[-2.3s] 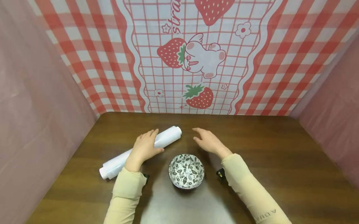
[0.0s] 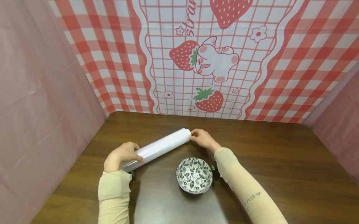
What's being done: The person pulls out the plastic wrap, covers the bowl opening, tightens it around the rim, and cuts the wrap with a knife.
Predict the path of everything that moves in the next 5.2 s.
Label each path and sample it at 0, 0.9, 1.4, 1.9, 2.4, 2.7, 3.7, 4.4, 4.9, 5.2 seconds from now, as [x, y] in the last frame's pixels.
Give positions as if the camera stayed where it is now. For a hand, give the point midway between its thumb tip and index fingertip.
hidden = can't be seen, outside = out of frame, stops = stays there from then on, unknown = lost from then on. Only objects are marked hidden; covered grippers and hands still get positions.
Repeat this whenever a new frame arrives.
roll of plastic wrap: [151, 151] [160, 148] [167, 148] [171, 147] [177, 147] [181, 149] [188, 148] [190, 149] [191, 144] [190, 143]
left hand: [146, 157] [153, 148] [159, 148] [164, 146] [171, 147] [174, 147] [181, 145] [183, 145] [181, 143] [179, 142]
right hand: [193, 135] [201, 138] [208, 140] [214, 143] [219, 144] [223, 145] [232, 147] [235, 145] [230, 138] [216, 143]

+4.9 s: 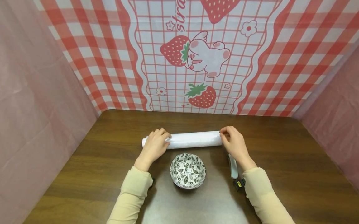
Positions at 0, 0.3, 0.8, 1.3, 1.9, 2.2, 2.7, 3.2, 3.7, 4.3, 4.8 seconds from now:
left hand: [174, 140] [172, 139] [171, 142] [171, 143] [171, 143] [171, 143] [171, 143] [171, 143] [179, 143] stops
right hand: [223, 133] [209, 139] [202, 141] [203, 140] [204, 140] [204, 140] [204, 137] [204, 135] [203, 138] stops

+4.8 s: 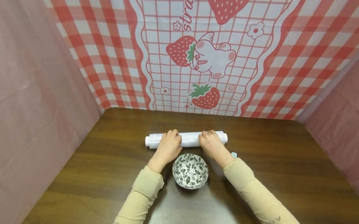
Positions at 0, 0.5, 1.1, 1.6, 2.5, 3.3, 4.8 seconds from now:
left hand: [184, 145] [185, 144] [185, 141] [185, 136] stops
right hand: [207, 140] [207, 139] [206, 139] [205, 137] [214, 135] [215, 134] [225, 135]

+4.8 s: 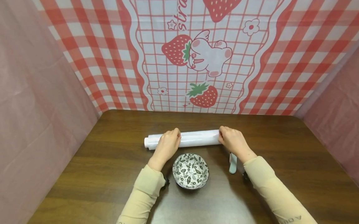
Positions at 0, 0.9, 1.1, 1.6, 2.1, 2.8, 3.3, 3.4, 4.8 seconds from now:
left hand: [183, 135] [183, 133] [183, 132] [170, 139] [168, 137] [167, 132] [168, 130] [168, 129] [169, 120]
right hand: [224, 134] [224, 130] [224, 129] [223, 126] [223, 128] [223, 128] [221, 129] [219, 132] [219, 119]

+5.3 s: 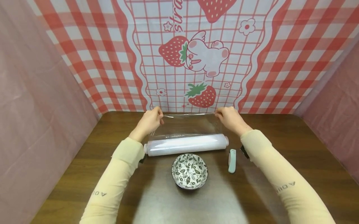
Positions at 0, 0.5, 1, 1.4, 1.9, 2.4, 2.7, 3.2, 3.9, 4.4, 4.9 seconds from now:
roll of plastic wrap: [187, 145] [187, 145] [187, 147] [188, 146] [188, 150] [188, 151] stops
left hand: [166, 116] [167, 110] [166, 105] [165, 99] [164, 97] [164, 98] [164, 95] [163, 97] [161, 130] [161, 155] [164, 176]
right hand: [217, 114] [219, 110] [221, 105] [223, 99] [223, 97] [227, 97] [226, 94] [227, 95] [244, 132] [250, 152] [250, 167]

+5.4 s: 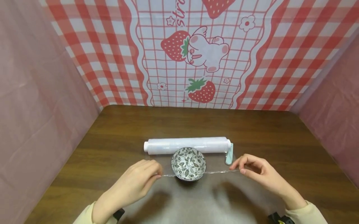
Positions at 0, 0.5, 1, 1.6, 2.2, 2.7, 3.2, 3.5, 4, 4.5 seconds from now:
left hand: [165, 174] [166, 182] [167, 184] [170, 182] [168, 173] [171, 170] [173, 169] [173, 168] [174, 167] [173, 164]
right hand: [244, 170] [240, 176] [234, 177] [230, 175] [227, 172] [218, 166] [215, 165] [212, 163] [212, 160] [210, 160]

